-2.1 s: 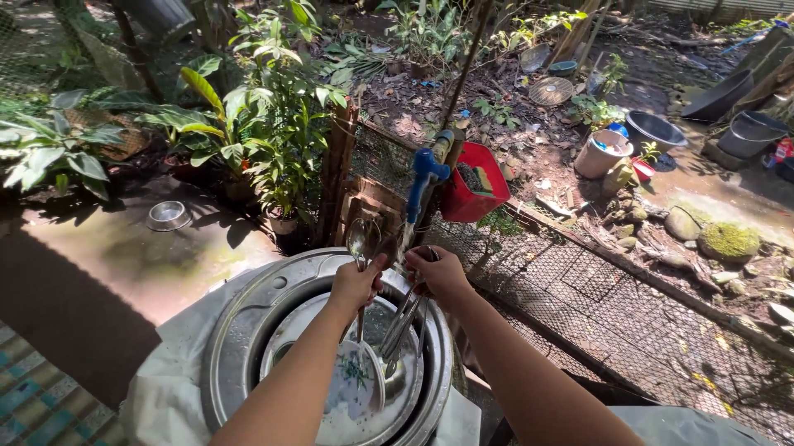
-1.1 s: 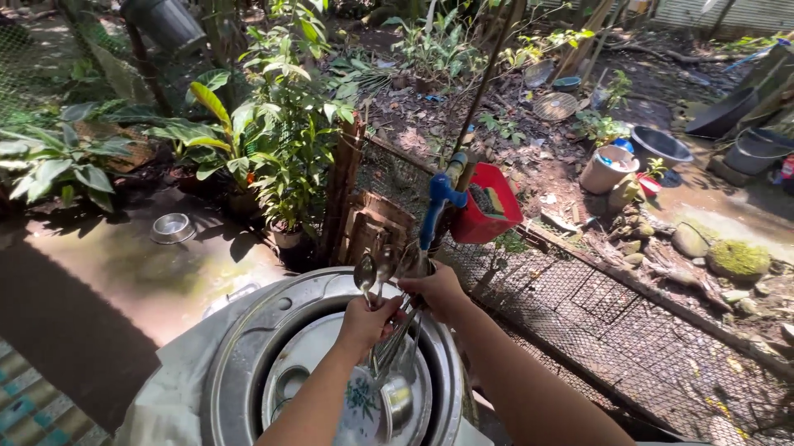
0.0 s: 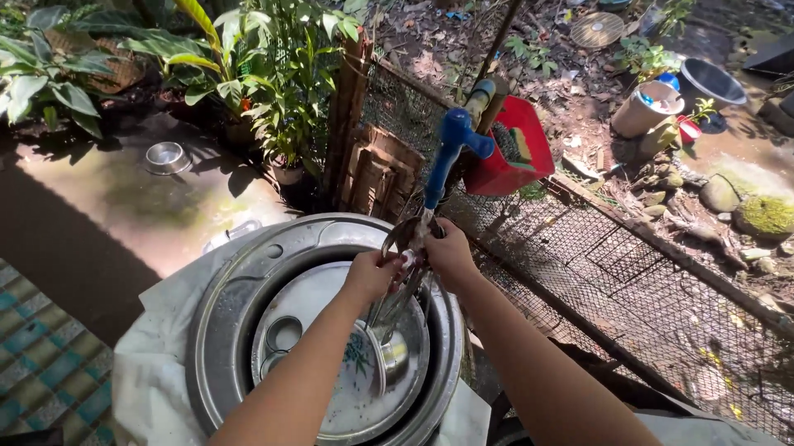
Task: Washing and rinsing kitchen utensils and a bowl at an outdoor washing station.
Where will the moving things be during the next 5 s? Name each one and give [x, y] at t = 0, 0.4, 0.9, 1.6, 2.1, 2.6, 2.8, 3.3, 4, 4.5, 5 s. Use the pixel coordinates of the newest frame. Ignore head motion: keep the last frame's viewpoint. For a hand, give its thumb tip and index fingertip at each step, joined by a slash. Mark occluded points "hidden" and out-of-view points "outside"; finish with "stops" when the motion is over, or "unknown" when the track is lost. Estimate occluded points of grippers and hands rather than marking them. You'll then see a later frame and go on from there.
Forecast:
bunch of metal spoons and forks: [402, 282] [394, 284] [385, 294] [380, 277] [437, 256] [492, 270] [477, 273] [416, 275] [399, 264] [397, 263] [416, 258]
metal spoon: [386, 258] [374, 264] [367, 275] [355, 275] [366, 285] [415, 258] [417, 245] [385, 266] [364, 268] hidden hidden
left hand: [401, 263]/[403, 264] [389, 266]/[395, 269] [386, 264]/[384, 290] [366, 284]/[368, 305] [365, 295]/[368, 322] [416, 260]/[426, 266] [419, 251]/[422, 230] [410, 242]/[418, 250] [383, 239]/[391, 244] [402, 236]/[395, 254] [442, 289]/[423, 295]
right hand: [422, 229]/[419, 228] [408, 238]/[407, 236] [381, 252]/[393, 250] [374, 248]/[382, 239] [457, 217]/[460, 213] [508, 227]/[505, 221] [492, 240]/[487, 227] [408, 235]/[410, 215] [386, 224]/[389, 210] [400, 208]/[398, 203] [405, 229]/[401, 209]

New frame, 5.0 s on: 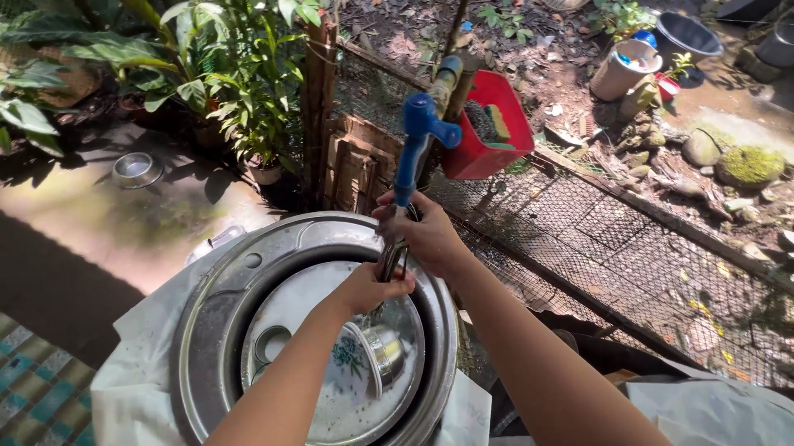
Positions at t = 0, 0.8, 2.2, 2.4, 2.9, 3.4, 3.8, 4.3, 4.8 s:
bunch of metal spoons and forks: [392, 258] [651, 370] outside outside outside outside hidden hidden hidden
clear drinking glass: [269, 382] [269, 382] [269, 382] [269, 382] [269, 382] [269, 382] [269, 382] [272, 375] [272, 350]
left hand: [425, 285]/[406, 293] [614, 377]/[620, 374] outside outside outside outside/[636, 433] [370, 355]/[366, 348] [296, 366]/[261, 365] [324, 346]/[305, 321]
right hand: [378, 226]/[371, 206] [603, 352]/[596, 339] outside outside outside [678, 408]/[682, 400] [459, 311]/[459, 307] [370, 258]/[369, 258] [364, 249]/[365, 251]

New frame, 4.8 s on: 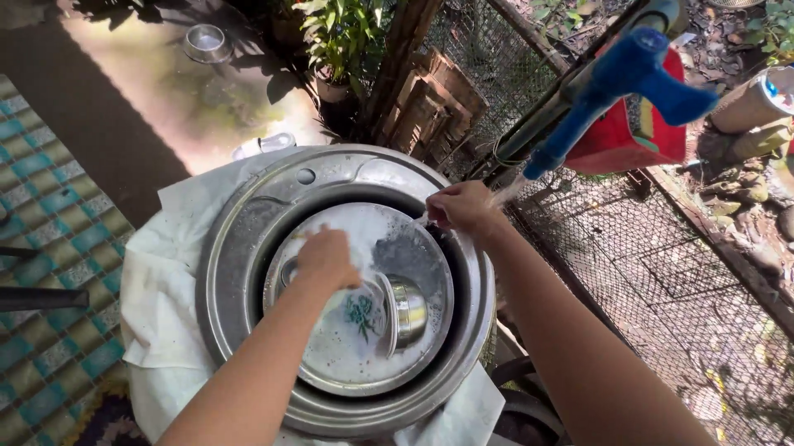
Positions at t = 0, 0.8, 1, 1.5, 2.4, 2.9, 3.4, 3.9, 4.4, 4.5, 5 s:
clear drinking glass: [301, 273] [452, 213] [450, 198] [436, 232] [457, 225] [457, 239] [461, 230] [458, 225] [466, 251] [466, 250] [473, 217]
left hand: [356, 289]/[343, 256] [433, 171]/[456, 170] [435, 166]/[464, 169] [443, 176]/[477, 190] [462, 239]/[489, 220] [491, 244]/[481, 227] [486, 226]/[472, 200] [488, 231]/[481, 197] [494, 214]/[485, 211] [487, 215]/[499, 232] [494, 240]/[490, 193]
right hand: [432, 205]/[430, 207] [445, 175]/[446, 174] [434, 174]/[440, 176] [443, 171]/[457, 193] [443, 161]/[471, 194] [433, 183]/[455, 209] [431, 172]/[466, 203] [442, 179]/[460, 208] [452, 168]/[456, 203] [455, 174]/[452, 203] [424, 189]/[444, 213]

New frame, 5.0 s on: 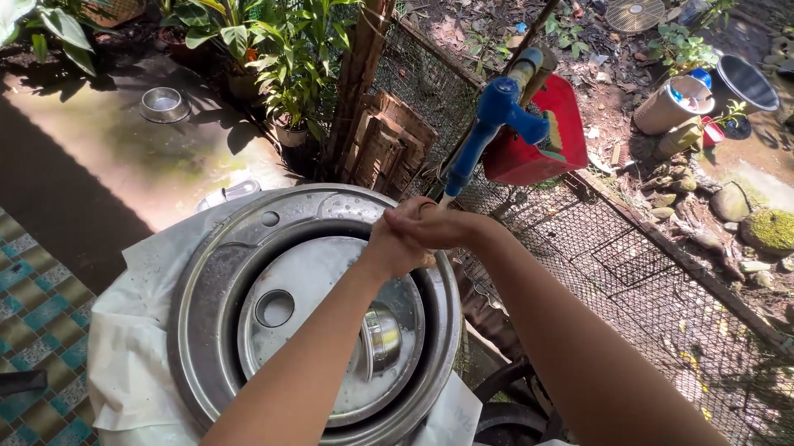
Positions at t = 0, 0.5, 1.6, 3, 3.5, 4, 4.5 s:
clear drinking glass: [419, 238] [416, 241] [429, 259] outside outside outside hidden
left hand: [443, 256]/[435, 214] [432, 253]/[423, 207] [414, 215]/[406, 234] outside outside outside [335, 306]/[318, 297]
right hand: [367, 218]/[394, 237] [387, 201]/[405, 242] [404, 250]/[437, 241] outside outside outside [455, 321]/[460, 309]

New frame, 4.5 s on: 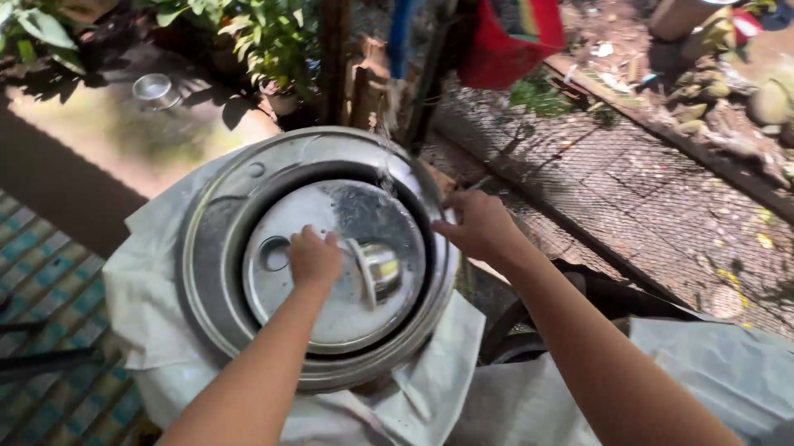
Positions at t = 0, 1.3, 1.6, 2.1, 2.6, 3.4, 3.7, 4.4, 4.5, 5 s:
clear drinking glass: [274, 254] [409, 151] [384, 148] [375, 136] [372, 163] [376, 146] [384, 170] [375, 161] [369, 162] [365, 152]
left hand: [328, 235]/[312, 231] [373, 139]/[379, 156] [365, 128]/[378, 151] [363, 117]/[393, 132] [382, 130]/[393, 153] [361, 99]/[413, 126] [373, 131]/[406, 159] [367, 136]/[391, 147] [362, 132]/[387, 149] [360, 123]/[375, 130]
right hand: [437, 221]/[443, 212] [427, 88]/[418, 91] [392, 111]/[409, 143] [338, 126]/[371, 136] [358, 187]/[355, 180] [363, 77]/[377, 116] [330, 125]/[363, 137] [339, 135]/[362, 151] [336, 137]/[364, 148] [323, 164]/[340, 164]

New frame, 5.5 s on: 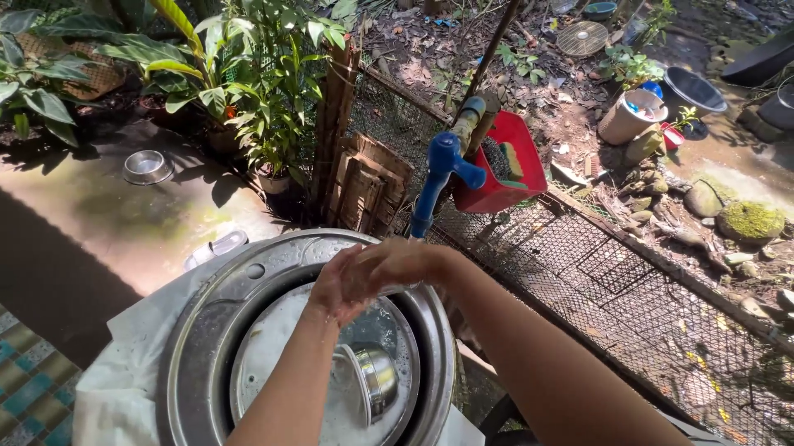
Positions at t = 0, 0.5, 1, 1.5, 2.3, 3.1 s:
clear drinking glass: [370, 275] [393, 274] [404, 271] [501, 332] outside hidden
left hand: [362, 247]/[377, 256] [416, 270]/[399, 232] [378, 249]/[385, 270] [485, 305]/[475, 303] outside [372, 351]/[359, 348]
right hand: [353, 285]/[347, 287] [412, 208]/[392, 223] [389, 298]/[415, 257] [490, 363]/[524, 322] outside [507, 365]/[524, 359]

